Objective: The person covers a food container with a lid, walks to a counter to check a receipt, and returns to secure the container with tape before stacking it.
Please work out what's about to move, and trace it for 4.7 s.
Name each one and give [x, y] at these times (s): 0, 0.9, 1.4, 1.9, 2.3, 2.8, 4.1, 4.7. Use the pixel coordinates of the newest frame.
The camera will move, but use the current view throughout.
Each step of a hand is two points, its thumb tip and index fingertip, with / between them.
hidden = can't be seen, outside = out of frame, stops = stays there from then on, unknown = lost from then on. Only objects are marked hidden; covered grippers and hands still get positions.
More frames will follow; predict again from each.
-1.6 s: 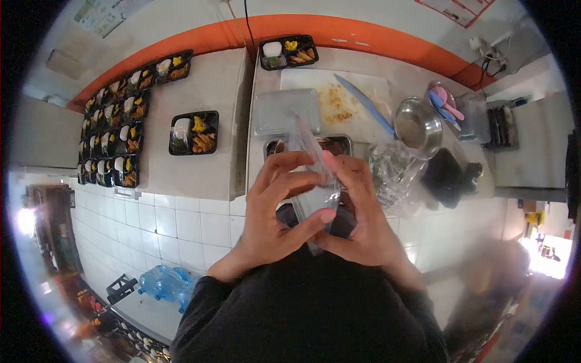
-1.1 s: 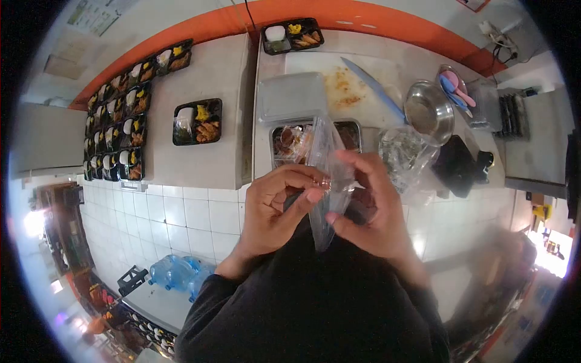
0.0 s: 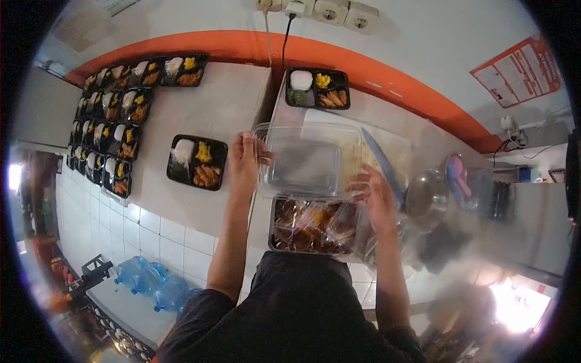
black meal tray with rice and chicken: [318, 89] [318, 89] [322, 91] [323, 95] [324, 96] [323, 86] [324, 95] [310, 163]
clear plastic lid: [309, 162] [321, 86] [373, 99] [384, 108] [380, 109] [346, 88] [324, 90] [312, 156]
left hand: [246, 131]/[258, 138] [297, 85]/[293, 79] [317, 64]/[312, 63] [321, 65]/[313, 67] [320, 68]/[310, 73] [303, 54]/[306, 57] [298, 81]/[291, 83] [274, 145]/[270, 143]
right hand: [363, 178]/[361, 167] [353, 93]/[355, 93] [394, 112]/[388, 109] [399, 121]/[395, 118] [400, 124]/[396, 121] [375, 94]/[369, 92] [355, 91]/[354, 91] [349, 154]/[351, 151]

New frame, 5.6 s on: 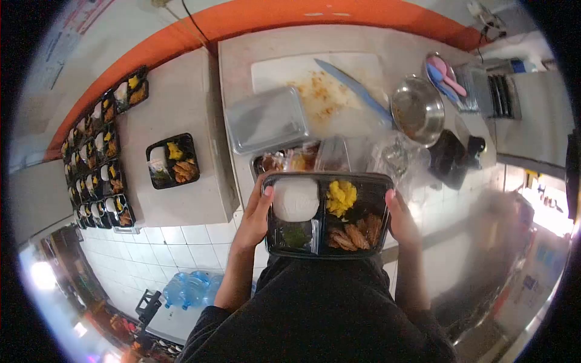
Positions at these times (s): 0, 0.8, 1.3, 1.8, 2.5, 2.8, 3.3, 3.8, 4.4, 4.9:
black meal tray with rice and chicken: [327, 215] [329, 262] [326, 270] [332, 276] [340, 270] [339, 267] [338, 263] [342, 260] [340, 260] [333, 258]
clear plastic lid: [327, 214] [329, 262] [326, 269] [332, 276] [341, 270] [339, 267] [338, 263] [342, 259] [340, 259] [333, 257]
left hand: [269, 183]/[279, 171] [284, 230]/[300, 223] [293, 239]/[299, 233] [300, 252]/[305, 241] [320, 246]/[315, 234] [318, 244]/[314, 234] [320, 240]/[316, 230] [317, 230]/[317, 220] [309, 236]/[313, 223] [276, 224]/[291, 217]
right hand: [388, 186]/[376, 178] [384, 224]/[379, 224] [363, 235]/[361, 228] [377, 234]/[365, 229] [378, 220]/[382, 227] [373, 215]/[371, 217] [361, 216]/[359, 224] [370, 225]/[362, 214] [373, 219]/[368, 218] [379, 212]/[365, 203]

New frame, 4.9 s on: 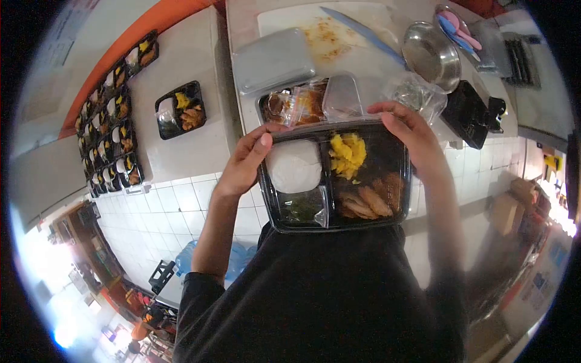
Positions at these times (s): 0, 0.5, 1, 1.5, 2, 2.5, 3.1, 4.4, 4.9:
black meal tray with rice and chicken: [333, 177] [331, 171] [349, 154] [423, 146] [517, 173] [532, 146] [515, 122] stops
clear plastic lid: [333, 176] [331, 170] [349, 153] [423, 145] [517, 173] [533, 146] [515, 121] stops
left hand: [265, 131]/[286, 132] [255, 130]/[273, 118] [298, 198]/[281, 131] [376, 193]/[366, 108] [506, 188]/[503, 146] [524, 136]/[521, 132] [505, 121]/[499, 114] [506, 124]/[502, 121] [509, 124]/[504, 120]
right hand: [385, 113]/[370, 111] [411, 146]/[391, 140] [425, 155]/[405, 140] [444, 220]/[453, 157] [517, 208]/[521, 182] [535, 169]/[534, 156] [523, 134]/[524, 129] [521, 135]/[526, 129] [519, 135]/[524, 127]

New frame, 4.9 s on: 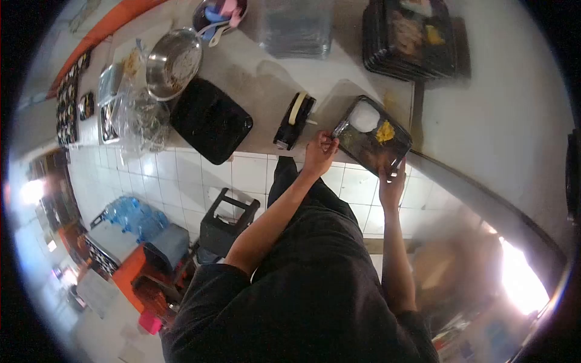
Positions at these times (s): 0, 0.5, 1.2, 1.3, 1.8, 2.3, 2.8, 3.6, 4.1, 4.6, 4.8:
left hand: [338, 140]/[332, 132] [333, 134]/[327, 126] [336, 128]/[337, 108] [342, 117]/[341, 100] [360, 95]/[358, 88] [361, 96]/[355, 94] [371, 97]/[367, 94] [369, 102]/[366, 101] [369, 99]/[362, 99] stops
right hand: [382, 166]/[406, 154] [382, 171]/[403, 158] [395, 164]/[407, 154] [401, 155]/[413, 149] [410, 135]/[414, 129] [415, 128]/[410, 125] [410, 120]/[409, 120] [389, 106]/[386, 98] [409, 111]/[404, 121] [411, 107]/[408, 121] [411, 104]/[403, 121]

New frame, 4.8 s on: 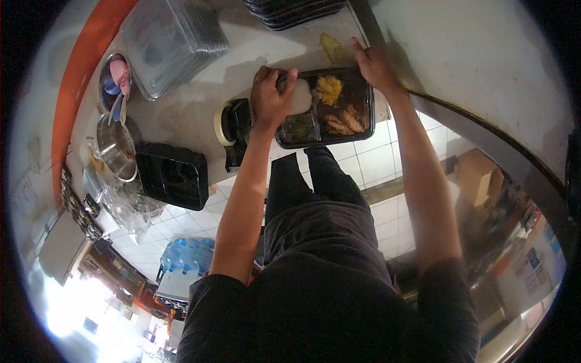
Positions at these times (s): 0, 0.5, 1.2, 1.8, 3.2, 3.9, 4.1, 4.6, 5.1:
black meal tray with rice and chicken: [323, 108] [319, 108] [323, 98] [316, 102] [158, 205] [118, 228] [111, 233] [89, 241] [88, 284]
clear plastic lid: [323, 107] [319, 108] [323, 97] [316, 101] [157, 204] [117, 228] [111, 232] [87, 240] [86, 284]
left hand: [296, 71]/[284, 74] [293, 71]/[279, 76] [282, 70]/[275, 73] [279, 71]/[274, 77] [128, 232]/[138, 209] [110, 246]/[113, 231] [104, 249]/[107, 234] [87, 257]/[87, 245] [90, 291]/[89, 281]
right hand: [351, 40]/[358, 63] [343, 47]/[354, 57] [383, 87]/[369, 100] [333, 49]/[336, 44] [255, 177]/[260, 165] [228, 185]/[227, 178] [237, 179]/[243, 169] [150, 283]/[148, 278] [124, 319]/[131, 315]

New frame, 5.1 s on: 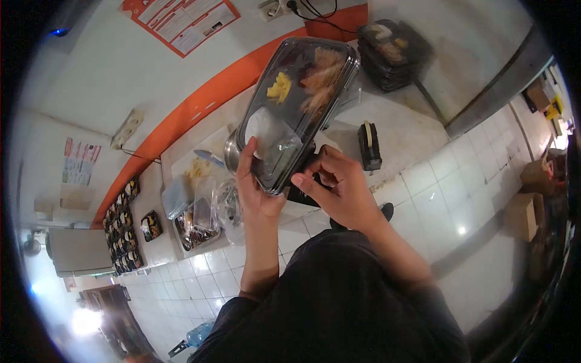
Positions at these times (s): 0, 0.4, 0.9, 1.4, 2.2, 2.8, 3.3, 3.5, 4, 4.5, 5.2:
black meal tray with rice and chicken: [296, 111] [307, 113] [323, 135] [308, 128] [306, 129] [315, 135] [283, 158] [272, 175] [251, 189] [254, 182] [267, 192]
clear plastic lid: [294, 109] [304, 111] [324, 133] [306, 125] [305, 126] [314, 132] [283, 156] [272, 174] [246, 188] [247, 182] [261, 192]
left hand: [249, 145]/[265, 134] [254, 146]/[270, 133] [254, 161]/[268, 147] [247, 156]/[257, 146] [249, 158]/[259, 146] [242, 177]/[250, 160] [221, 187]/[228, 177] [219, 198]/[228, 189] [199, 207]/[206, 196] [202, 201]/[205, 189] [212, 201]/[217, 175]
right hand: [297, 179]/[312, 178] [299, 184]/[316, 177] [376, 158]/[386, 152] [378, 162]/[379, 163] [383, 159]/[382, 157] [365, 157]/[371, 139] [381, 148]/[385, 144] [372, 153]/[374, 156] [380, 164]/[381, 159] [373, 168]/[373, 168] [330, 208]/[341, 202]

